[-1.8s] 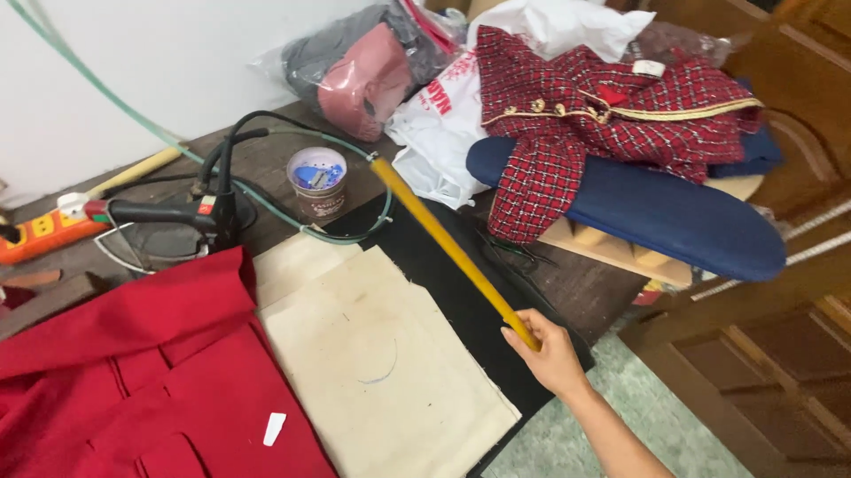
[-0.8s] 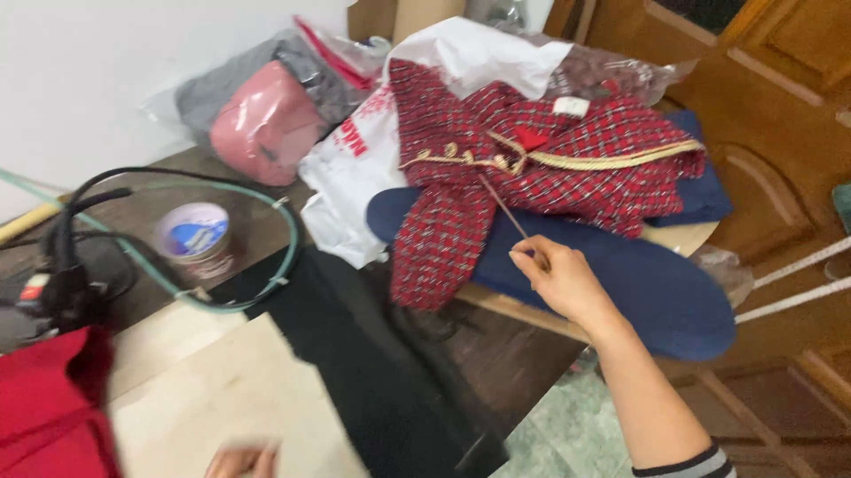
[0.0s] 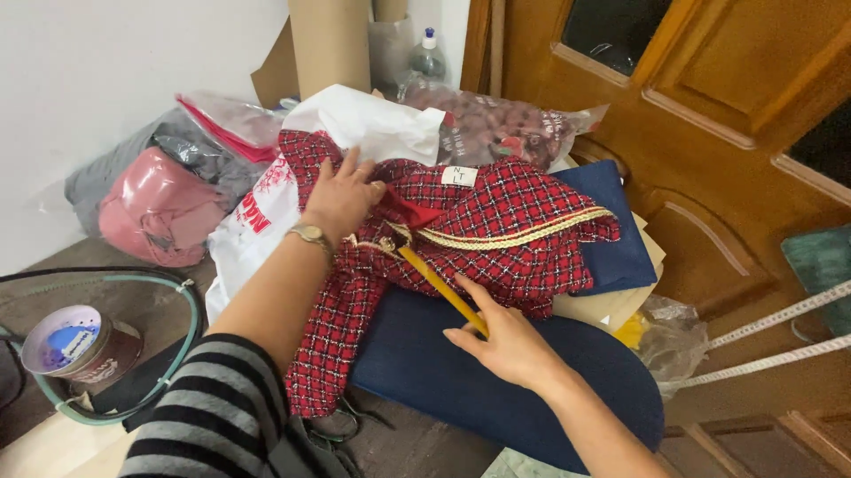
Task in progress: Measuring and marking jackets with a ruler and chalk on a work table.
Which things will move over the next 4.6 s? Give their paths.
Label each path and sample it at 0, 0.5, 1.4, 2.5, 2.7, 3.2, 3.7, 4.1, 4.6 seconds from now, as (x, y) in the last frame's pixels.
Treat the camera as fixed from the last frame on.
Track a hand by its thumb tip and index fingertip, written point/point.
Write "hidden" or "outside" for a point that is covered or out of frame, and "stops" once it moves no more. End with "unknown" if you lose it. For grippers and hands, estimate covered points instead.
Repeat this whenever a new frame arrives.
yellow ruler: (465, 309) (498, 263) (462, 358) (600, 266) (693, 248) (630, 344) (561, 325) (581, 402) (547, 426)
red plaid tweed jacket: (445, 239) (427, 243) (371, 314) (427, 305) (437, 294) (401, 339) (388, 348) (382, 354) (376, 360)
left hand: (368, 203)/(380, 194) (361, 210)/(348, 187) (255, 337)/(222, 305) (294, 318)/(273, 314) (226, 304)/(210, 287) (248, 336)/(220, 312) (290, 442)/(260, 438) (288, 447)/(300, 414) (295, 429)/(300, 440)
right hand: (453, 333)/(460, 278) (472, 283)/(491, 251) (423, 393)/(445, 331) (555, 297)/(546, 276) (646, 259)/(653, 254) (562, 287)/(542, 268) (566, 345)/(548, 329) (460, 450)/(449, 404) (424, 468)/(428, 424)

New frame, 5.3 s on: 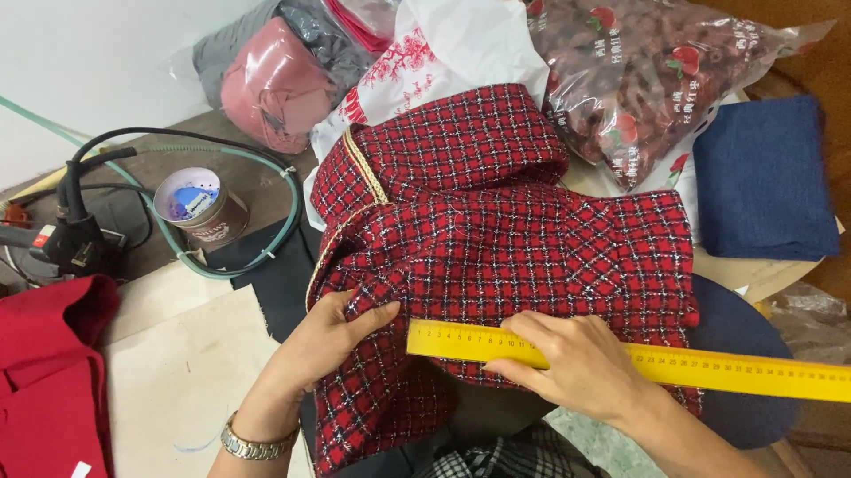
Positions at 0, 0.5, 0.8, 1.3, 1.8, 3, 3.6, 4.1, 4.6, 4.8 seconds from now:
yellow ruler: (645, 364) (640, 355) (628, 346) (618, 351) (634, 352) (645, 356) (643, 352) (645, 353) (638, 351) (632, 353)
red plaid tweed jacket: (485, 259) (483, 247) (477, 236) (463, 238) (487, 238) (484, 249) (485, 250) (487, 250) (487, 241) (483, 237)
left hand: (390, 305)/(404, 306) (417, 335)/(410, 311) (408, 336)/(395, 323) (390, 358)/(385, 342) (414, 332)/(403, 320) (401, 298)/(400, 293) (404, 313)/(400, 302) (407, 331)/(399, 311) (410, 331)/(413, 309) (416, 326)/(418, 309)
right hand: (490, 370)/(502, 331) (487, 356)/(498, 326) (492, 361)/(504, 330) (700, 294)/(681, 289) (670, 355)/(681, 332) (685, 353)/(695, 365) (672, 348)/(685, 362) (678, 346)/(689, 363) (670, 353)/(690, 334) (684, 360)/(686, 318)

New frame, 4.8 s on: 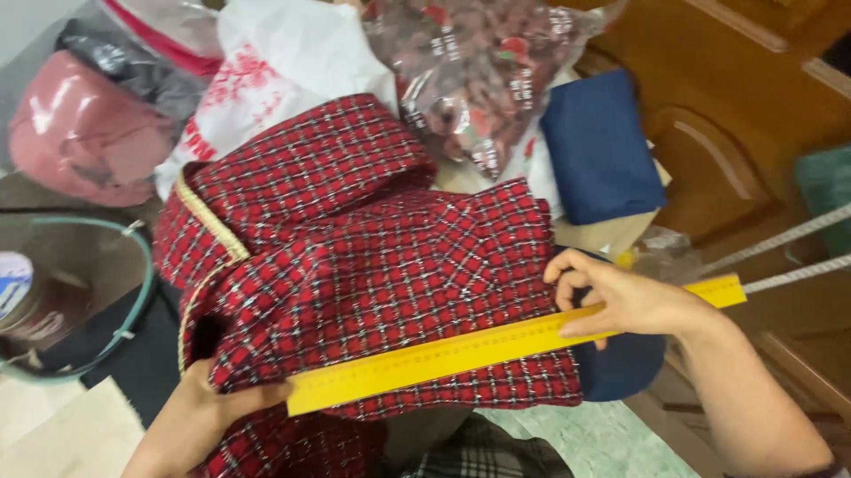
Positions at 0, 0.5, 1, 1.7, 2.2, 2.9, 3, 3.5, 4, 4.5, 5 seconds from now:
yellow ruler: (521, 340) (518, 336) (526, 333) (524, 334) (527, 332) (525, 337) (529, 336) (544, 336) (547, 341) (538, 296) (551, 268)
red plaid tweed jacket: (352, 266) (351, 258) (350, 257) (347, 255) (351, 254) (357, 256) (362, 256) (370, 270) (369, 277) (375, 284) (380, 290)
left hand: (296, 384)/(300, 360) (281, 388)/(288, 367) (270, 409)/(288, 383) (270, 408)/(283, 380) (267, 412)/(288, 375) (292, 382)/(289, 356) (297, 378)/(296, 357) (279, 368)/(289, 370) (294, 422)/(293, 389) (400, 460)/(354, 403) (343, 452)/(311, 429)
right hand: (564, 335)/(558, 295) (569, 326)/(558, 297) (573, 322)/(558, 301) (575, 321)/(560, 302) (573, 319)/(561, 301) (570, 323)/(559, 307) (575, 326)/(566, 310) (573, 322)/(563, 310) (562, 317)/(560, 312) (576, 317)/(551, 283) (563, 300)/(549, 260)

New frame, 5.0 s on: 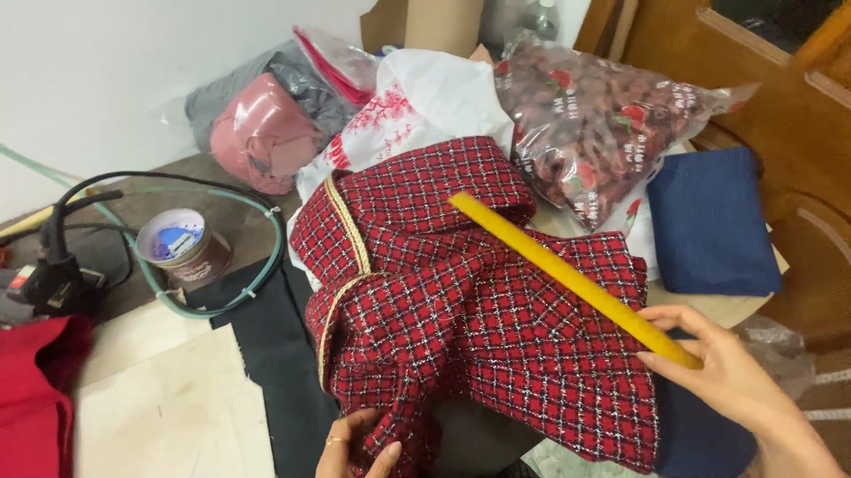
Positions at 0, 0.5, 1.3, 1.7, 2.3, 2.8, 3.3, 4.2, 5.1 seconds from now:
yellow ruler: (636, 325) (328, 445) outside outside outside outside outside outside outside
red plaid tweed jacket: (465, 305) (401, 326) outside stops
left hand: (400, 445)/(376, 416) outside/(303, 450) outside outside outside outside outside outside outside
right hand: (644, 360)/(635, 317) outside/(350, 430) outside outside outside outside outside outside outside

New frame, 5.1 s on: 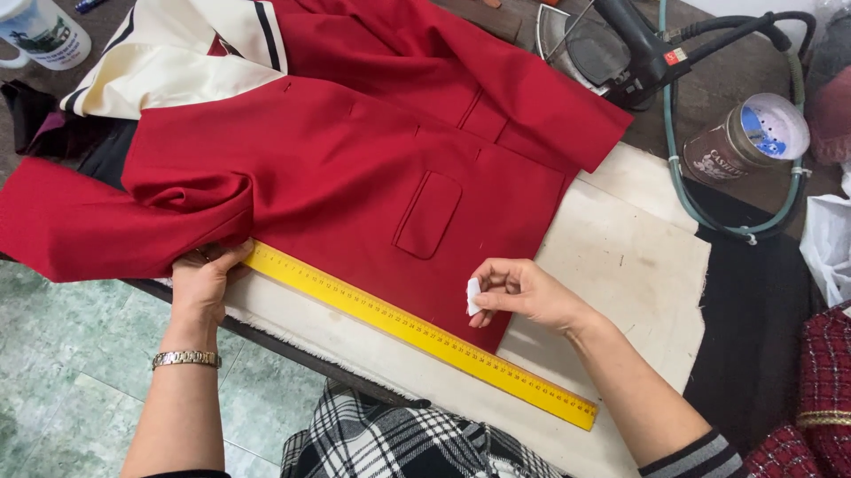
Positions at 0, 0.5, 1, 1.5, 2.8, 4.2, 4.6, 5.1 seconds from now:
yellow ruler: (418, 333) (417, 334) (416, 333) (415, 332) (414, 336) (526, 405) (641, 416) (662, 429)
white tailor's chalk: (473, 296) (471, 304) (455, 315) (446, 325) (470, 322) (533, 391) (614, 390) (624, 397)
left hand: (257, 238)/(232, 230) (257, 237)/(233, 231) (258, 239)/(235, 233) (258, 236)/(234, 231) (256, 237)/(229, 231) (379, 302)/(374, 302) (421, 361)/(444, 338) (431, 360)/(454, 340)
right hand: (474, 303)/(467, 293) (471, 311)/(466, 302) (456, 318)/(447, 318) (454, 325)/(443, 332) (479, 322)/(474, 328) (511, 390)/(504, 390) (598, 396)/(594, 395) (604, 406)/(599, 405)

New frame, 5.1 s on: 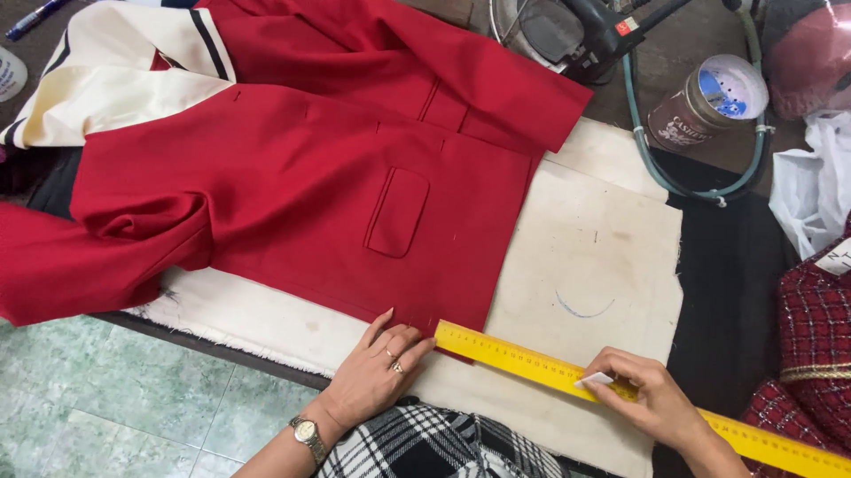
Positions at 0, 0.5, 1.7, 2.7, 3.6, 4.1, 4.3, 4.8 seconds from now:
yellow ruler: (645, 402) (639, 404) (628, 396) (623, 391) (656, 325) (668, 317) (667, 316) (661, 315)
white tailor's chalk: (594, 380) (581, 376) (572, 367) (571, 363) (588, 288) (592, 279) stops
left hand: (412, 361)/(432, 339) (426, 360)/(439, 334) (462, 378)/(460, 340) (466, 386)/(467, 347) (490, 315)/(477, 266) (490, 316)/(484, 264) stops
right hand: (588, 386)/(583, 385) (574, 381)/(566, 378) (565, 371)/(559, 374) (565, 365)/(563, 372) (580, 295)/(576, 294) (583, 283)/(579, 286) (582, 280)/(577, 285) (577, 279)/(569, 282)

